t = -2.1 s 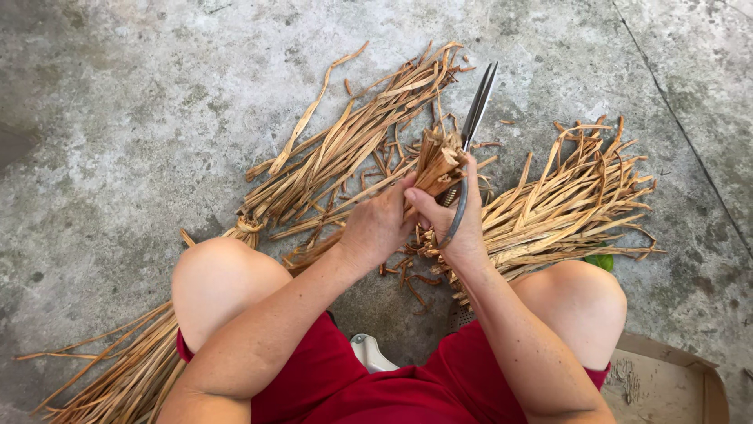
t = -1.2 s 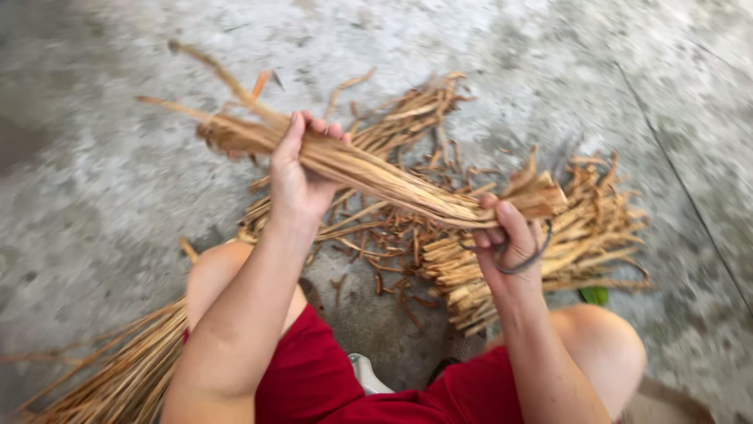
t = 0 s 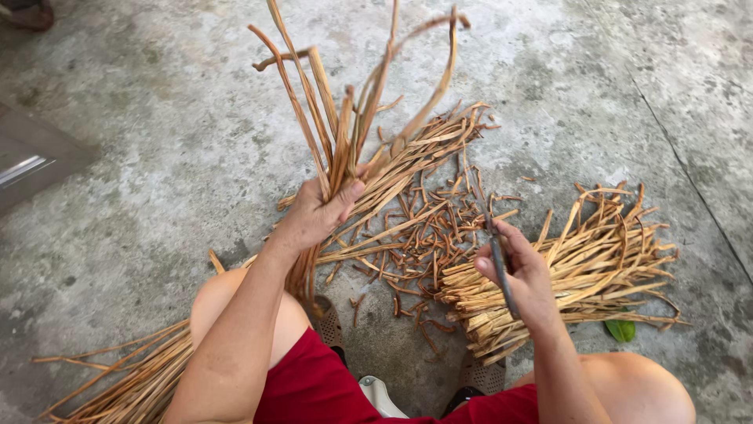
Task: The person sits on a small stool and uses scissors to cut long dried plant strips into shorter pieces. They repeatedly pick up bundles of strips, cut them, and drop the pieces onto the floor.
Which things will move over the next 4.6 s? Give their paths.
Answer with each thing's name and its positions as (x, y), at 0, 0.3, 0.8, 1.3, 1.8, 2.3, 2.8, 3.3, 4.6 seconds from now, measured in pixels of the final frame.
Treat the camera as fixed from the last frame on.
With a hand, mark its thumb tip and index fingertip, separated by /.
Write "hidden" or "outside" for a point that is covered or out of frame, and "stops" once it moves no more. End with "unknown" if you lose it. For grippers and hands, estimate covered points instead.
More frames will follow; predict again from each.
metal scissors: (494, 241) (529, 249) (541, 248) (538, 246) (544, 257) (563, 253) (539, 284) (572, 285) (621, 243)
bundle of dried plant strips: (332, 183) (383, 207) (412, 236) (407, 244) (402, 243) (394, 251) (379, 268) (386, 269) (347, 222)
left hand: (361, 184)/(368, 171) (396, 237)/(404, 215) (403, 264)/(405, 253) (400, 267)/(405, 253) (395, 264)/(401, 248) (400, 270)/(411, 248) (390, 285)/(416, 267) (386, 286)/(419, 267) (368, 244)/(378, 229)
right hand: (477, 262)/(491, 223) (506, 270)/(513, 224) (518, 274)/(526, 235) (512, 270)/(523, 235) (522, 289)/(529, 241) (538, 279)/(543, 242) (525, 318)/(529, 265) (537, 294)/(536, 254) (604, 272)/(589, 233)

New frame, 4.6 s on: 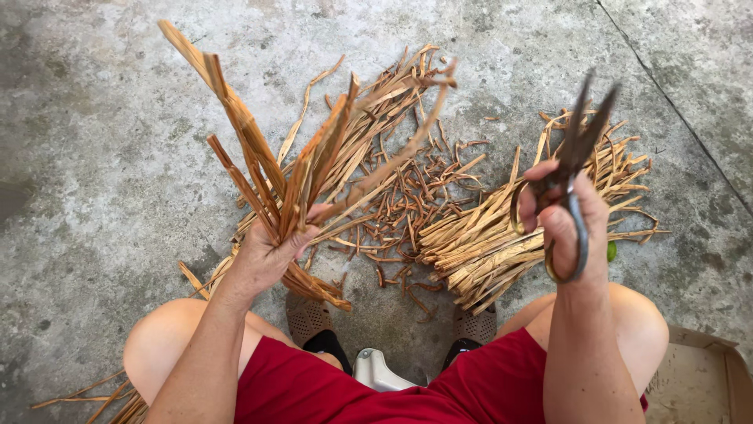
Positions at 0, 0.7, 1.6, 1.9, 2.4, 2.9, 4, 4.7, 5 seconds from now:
metal scissors: (565, 179) (466, 205) (395, 224) (417, 189) (468, 180) (490, 172) (495, 201) outside outside
bundle of dried plant strips: (288, 212) (339, 224) (273, 229) (277, 232) (266, 214) (278, 215) (453, 212) (550, 212) (551, 213)
left hand: (315, 231)/(325, 212) (337, 248)/(343, 234) (294, 249)/(319, 233) (298, 252)/(327, 243) (286, 230)/(312, 217) (298, 228)/(314, 209) (462, 278)/(445, 191) (506, 256)/(492, 227) (510, 282)/(489, 229)
right hand: (548, 214)/(534, 173) (458, 223)/(446, 209) (400, 226)/(374, 228) (415, 187)/(395, 194) (462, 206)/(442, 176) (493, 193)/(464, 173) (449, 190)/(470, 153) outside outside

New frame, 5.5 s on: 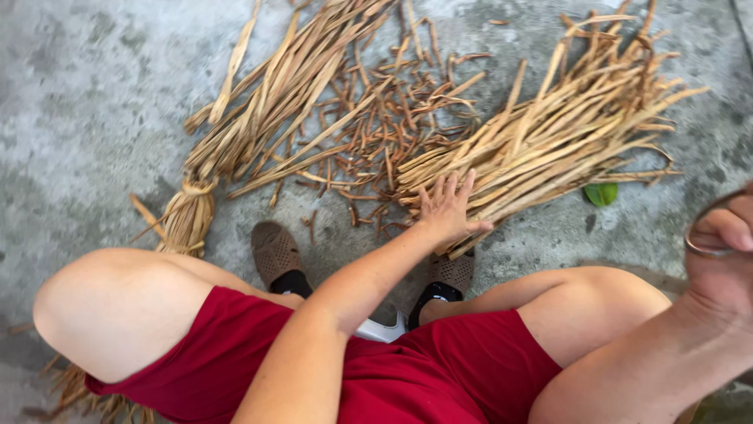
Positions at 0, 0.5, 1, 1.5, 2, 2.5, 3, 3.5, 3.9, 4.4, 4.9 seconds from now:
metal scissors: (720, 224) (653, 192) (643, 137) (649, 104) (319, 183) (349, 121) (342, 118) (482, 109) (734, 141) (701, 153) (438, 190)
bundle of dried plant strips: (288, 88) (288, 88) (292, 72) (223, 36) (331, 207) (331, 110) (312, 117) (516, 25) (649, 36) (648, 82) (446, 104)
small bunch of short dried strips: hidden hidden hidden hidden hidden hidden hidden (143, 78) outside (293, 92) (224, 114)
left hand: (490, 226)/(469, 165) (268, 125)/(226, 95) (261, 135)/(241, 112) (203, 38)/(210, 31) (332, 207)/(342, 184) (278, 179)/(271, 121) (302, 158)/(303, 147) (159, 70)/(156, 48) outside (293, 156)/(306, 147) (360, 224)/(366, 75)
right hand: outside (727, 171)/(704, 157) (667, 112)/(657, 95) (600, 103)/(633, 69) (334, 207)/(299, 135) (311, 163)/(322, 117) (308, 161)/(320, 100) (443, 71)/(483, 45) outside outside (395, 152)/(406, 115)

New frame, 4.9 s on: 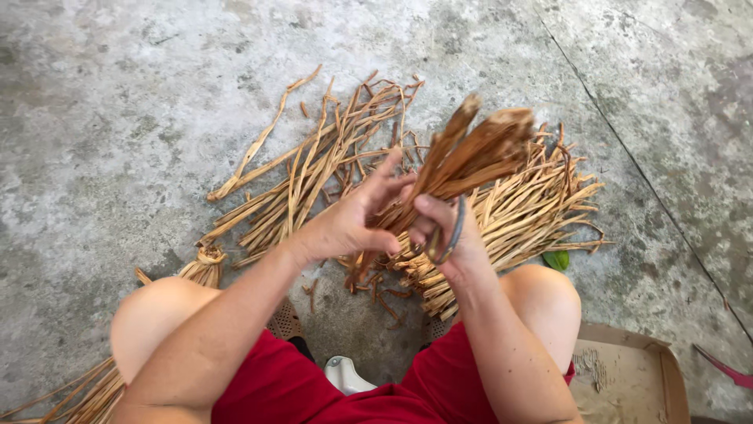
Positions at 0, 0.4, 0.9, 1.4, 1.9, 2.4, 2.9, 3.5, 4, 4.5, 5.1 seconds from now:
metal scissors: (449, 226) (442, 180) (445, 199) (463, 202) (437, 211) (438, 204) (443, 205) (458, 201) (427, 224) (419, 226) (417, 218)
bundle of dried plant strips: (441, 177) (369, 210) (346, 236) (310, 199) (324, 220) (308, 207) (318, 218) (320, 228) (329, 236) (328, 238) (320, 226)
left hand: (401, 244)/(396, 151) (386, 230)/(393, 215) (357, 258)/(355, 259) (333, 221)/(339, 218) (342, 238)/(349, 236) (324, 220)/(321, 233) (333, 234)/(322, 249) (338, 237)/(324, 256) (347, 248)/(331, 263) (347, 252)/(336, 266) (334, 233)/(332, 249)
right hand: (419, 198)/(422, 177) (412, 198)/(420, 167) (447, 221)/(446, 169) (439, 225)/(447, 175) (423, 242)/(427, 190) (424, 235)/(428, 189) (427, 238)/(431, 186) (436, 240)/(437, 193) (411, 266)/(417, 200) (407, 259)/(415, 209) (401, 250)/(406, 207)

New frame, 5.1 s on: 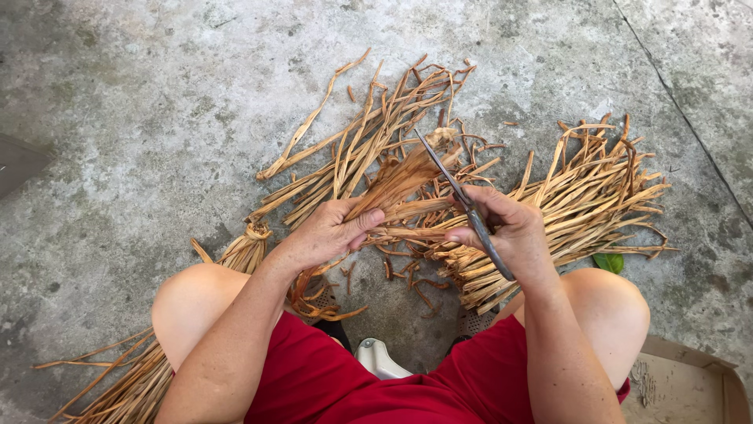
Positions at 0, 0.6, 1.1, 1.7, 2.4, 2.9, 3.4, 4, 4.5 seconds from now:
metal scissors: (467, 206) (516, 181) (482, 200) (513, 174) (510, 181) (472, 189) (522, 172) (586, 191) (536, 202)
bundle of dried plant strips: (367, 208) (369, 212) (372, 221) (357, 200) (383, 215) (384, 224) (390, 217) (390, 210) (371, 197)
left hand: (381, 216)/(377, 232) (379, 215)/(367, 240) (377, 220)/(361, 250) (364, 200)/(376, 222) (389, 231)/(399, 192) (392, 242)/(414, 193) (383, 239)/(407, 182) (395, 230)/(400, 173) (374, 203)/(376, 189)
right hand: (447, 237)/(456, 194) (484, 212)/(490, 178) (467, 234)/(468, 184) (487, 190)/(489, 167) (472, 208)/(491, 159) (443, 220)/(459, 164) (466, 192)/(491, 155) (502, 193)/(546, 165) (502, 225)/(508, 178)

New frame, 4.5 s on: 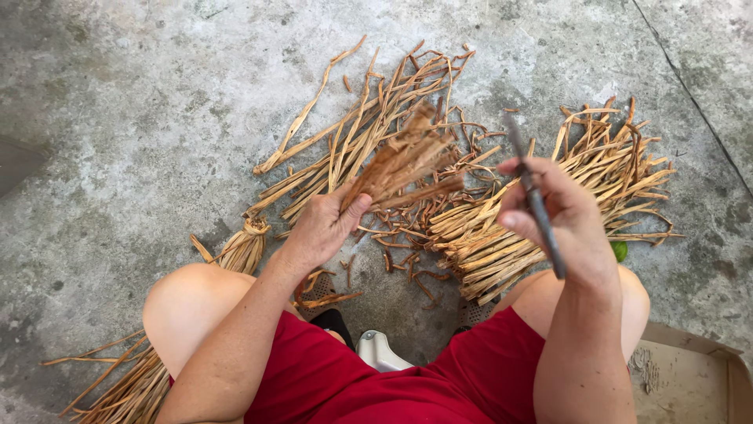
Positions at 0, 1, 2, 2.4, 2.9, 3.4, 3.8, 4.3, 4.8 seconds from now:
metal scissors: (532, 194) (505, 163) (576, 150) (544, 170) (509, 208) (597, 173) (414, 217) stops
bundle of dried plant strips: (365, 191) (350, 192) (468, 187) (360, 166) (323, 176) (228, 155) (320, 159) (339, 169) (333, 172)
left hand: (368, 197)/(371, 182) (370, 210)/(366, 186) (387, 181)/(440, 202) (246, 99)/(258, 101) (181, 119)/(198, 104) (238, 134)/(268, 127) (344, 169)/(356, 174) (365, 186)/(355, 212) (351, 188)/(370, 178)
right hand: (497, 218)/(504, 170) (476, 184)/(480, 164) (489, 182)/(540, 129) (492, 196)/(517, 146) (487, 200)/(492, 183) (557, 181)/(573, 161) (407, 257)/(418, 196) (403, 248)/(413, 197) (404, 252)/(413, 204)

